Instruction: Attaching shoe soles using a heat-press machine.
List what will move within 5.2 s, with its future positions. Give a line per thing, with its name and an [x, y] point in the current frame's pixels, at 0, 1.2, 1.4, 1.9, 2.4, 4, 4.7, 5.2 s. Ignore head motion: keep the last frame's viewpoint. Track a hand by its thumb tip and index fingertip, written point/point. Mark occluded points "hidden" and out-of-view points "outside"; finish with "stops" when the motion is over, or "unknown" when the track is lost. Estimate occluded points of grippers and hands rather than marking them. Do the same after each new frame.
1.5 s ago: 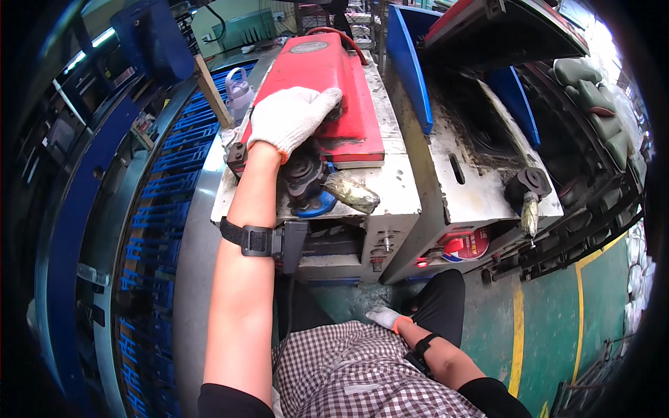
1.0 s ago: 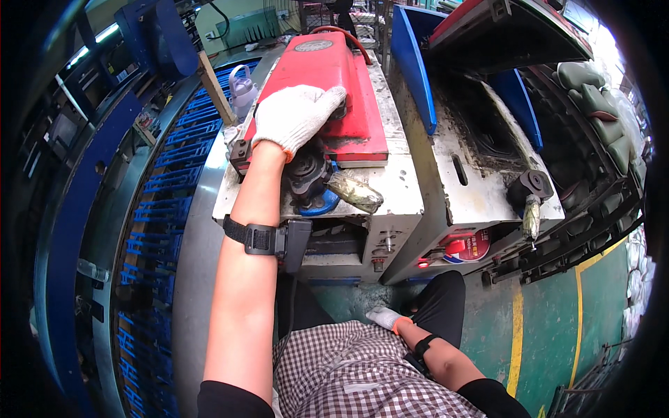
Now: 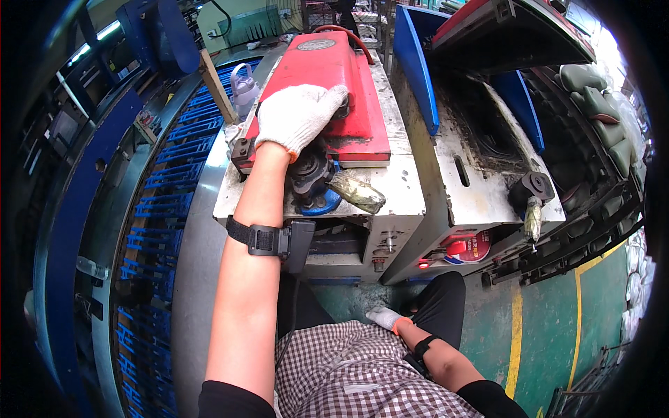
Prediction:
black shoe on a green last: hidden hidden hidden hidden hidden hidden [141, 331] [155, 340]
left hand: [335, 99]/[331, 100] [330, 101]/[332, 99] [328, 100]/[329, 99] [326, 104]/[331, 97] [328, 103]/[331, 97] [317, 182]/[309, 150] [118, 328]/[132, 335] [149, 352]/[151, 339]

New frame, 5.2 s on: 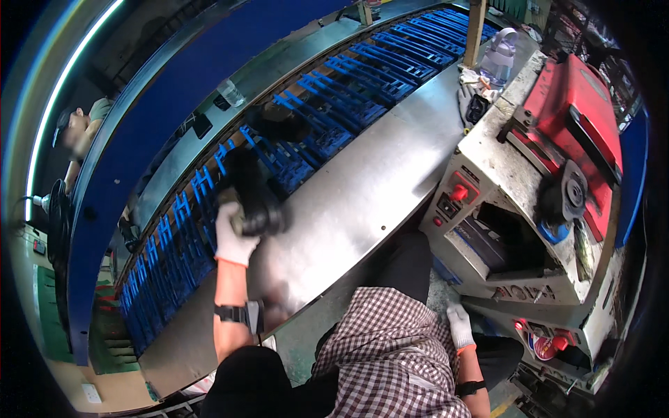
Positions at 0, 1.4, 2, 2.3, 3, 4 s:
black shoe on a green last: [252, 196] [634, 259] hidden hidden hidden hidden
right hand: [448, 311]/[446, 306] [628, 264]/[639, 243] unknown

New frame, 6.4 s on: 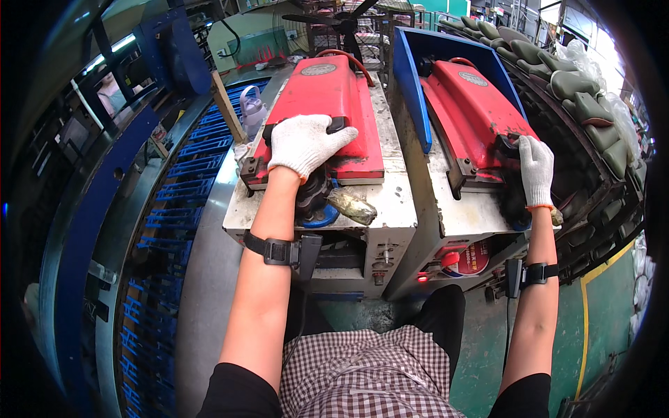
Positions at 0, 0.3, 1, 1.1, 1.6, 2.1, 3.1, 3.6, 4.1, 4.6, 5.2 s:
red press lid with black handle: [320, 109] [320, 109] [320, 109] [320, 109] [320, 110] [319, 82] [307, 40] stops
locking cam lever with taped handle: [334, 198] [334, 198] [334, 198] [334, 198] [298, 207] [281, 212] stops
black shoe on a green last: hidden hidden hidden hidden hidden [307, 142] [218, 170] [162, 206] [170, 200] stops
black shoe on a green last: hidden hidden hidden hidden hidden hidden [148, 250] [148, 250] [159, 248] [159, 240] [192, 241]
left hand: [355, 135]/[323, 138] [354, 135]/[323, 138] [355, 135]/[323, 138] [354, 136]/[323, 138] [340, 139]/[325, 141] [312, 63]/[308, 44] [201, 166]/[225, 147] [185, 199]/[162, 211] [143, 235]/[141, 252] [155, 244]/[158, 245] [179, 222]/[187, 225]
right hand: [522, 140]/[521, 142] [522, 139]/[521, 143] [509, 140]/[510, 138] [471, 148]/[473, 139] [283, 251]/[290, 206] [293, 218]/[278, 199] [250, 161]/[253, 143] [376, 142]/[382, 122] [407, 158]/[406, 144] [410, 177]/[407, 161] [297, 173]/[289, 155]

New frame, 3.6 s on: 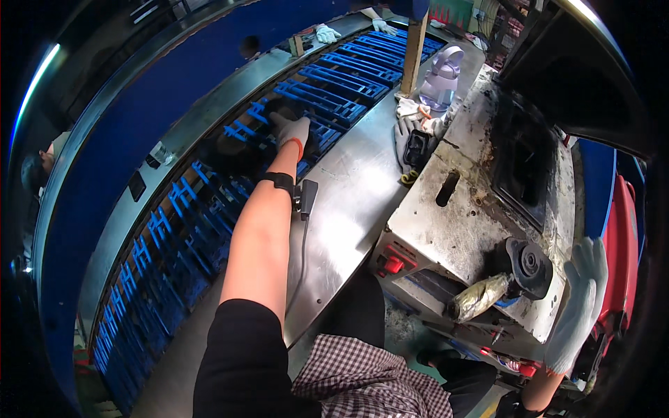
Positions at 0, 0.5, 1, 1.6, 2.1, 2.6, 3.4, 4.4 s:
red press lid with black handle: [580, 75] [580, 75] [580, 75] [580, 75] [580, 75] [580, 75] [591, 98] [545, 153]
black shoe on a green last: [285, 115] [313, 121] stops
black shoe on a green last: [240, 155] [249, 155] [256, 149] [309, 185] [310, 184] [578, 249] [552, 170] hidden
left hand: [313, 118]/[274, 115] [236, 129]/[222, 144] [247, 147]/[248, 149] [297, 145]/[302, 151] [277, 154]/[301, 146] [515, 104]/[512, 104] unknown
right hand: [597, 278]/[597, 242] [588, 292]/[587, 265] [576, 305]/[577, 279] [546, 261]/[546, 227] [506, 266]/[507, 217] [561, 184]/[544, 128] [515, 141]/[531, 142] [475, 293]/[448, 249]

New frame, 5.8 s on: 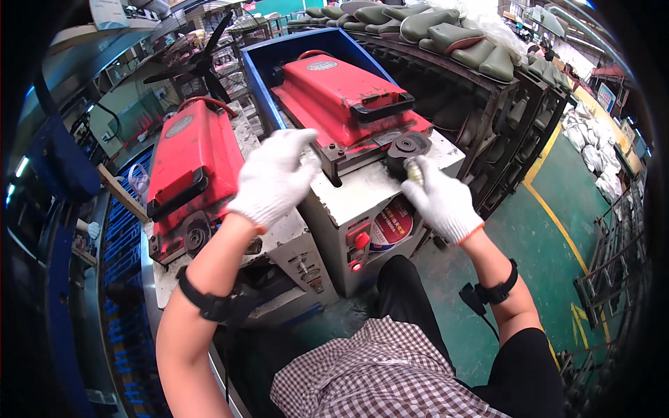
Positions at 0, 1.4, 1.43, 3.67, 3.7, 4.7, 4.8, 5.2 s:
red press lid with black handle: [343, 99] [343, 99] [343, 99] [343, 99] [343, 99] [338, 39] [348, 35] [348, 87]
black shoe on a green last: hidden [225, 197] [205, 217] hidden hidden hidden hidden hidden
black shoe on a green last: hidden hidden hidden [155, 292] [165, 268] [345, 111] [345, 104] hidden
left hand: [312, 162]/[308, 136] [228, 241]/[241, 221] [207, 262]/[220, 239] [140, 343]/[142, 292] [145, 323]/[152, 267] outside outside/[304, 5] [327, 106]/[318, 84]
right hand: [408, 185]/[419, 164] [317, 176]/[284, 184] [291, 204]/[263, 196] [227, 343]/[186, 264] [226, 341]/[189, 250] [345, 125]/[344, 100] [356, 124]/[354, 100] [389, 198]/[387, 182]

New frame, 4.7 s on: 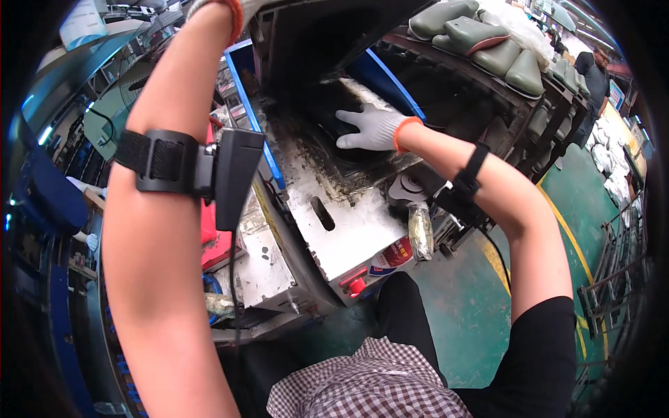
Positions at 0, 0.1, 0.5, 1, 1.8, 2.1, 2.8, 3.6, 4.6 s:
red press lid with black handle: [329, 37] [342, 30] [348, 94] [341, 110] [326, 110] stops
locking cam lever with taped handle: [416, 207] [416, 207] [416, 207] [431, 182] [453, 198] stops
left hand: outside outside [314, 129]/[303, 99] [326, 175]/[316, 143] [183, 246]/[174, 236] [195, 238]/[183, 232] [186, 238]/[176, 231] [170, 233]/[159, 230] [170, 224]/[163, 223]
right hand: [339, 144]/[338, 111] [351, 148]/[350, 115] [388, 250]/[386, 233] [464, 157]/[468, 138] [357, 122]/[373, 123] [384, 113]/[387, 116] [366, 116]/[376, 122] [350, 122]/[361, 126] [356, 122]/[361, 127]

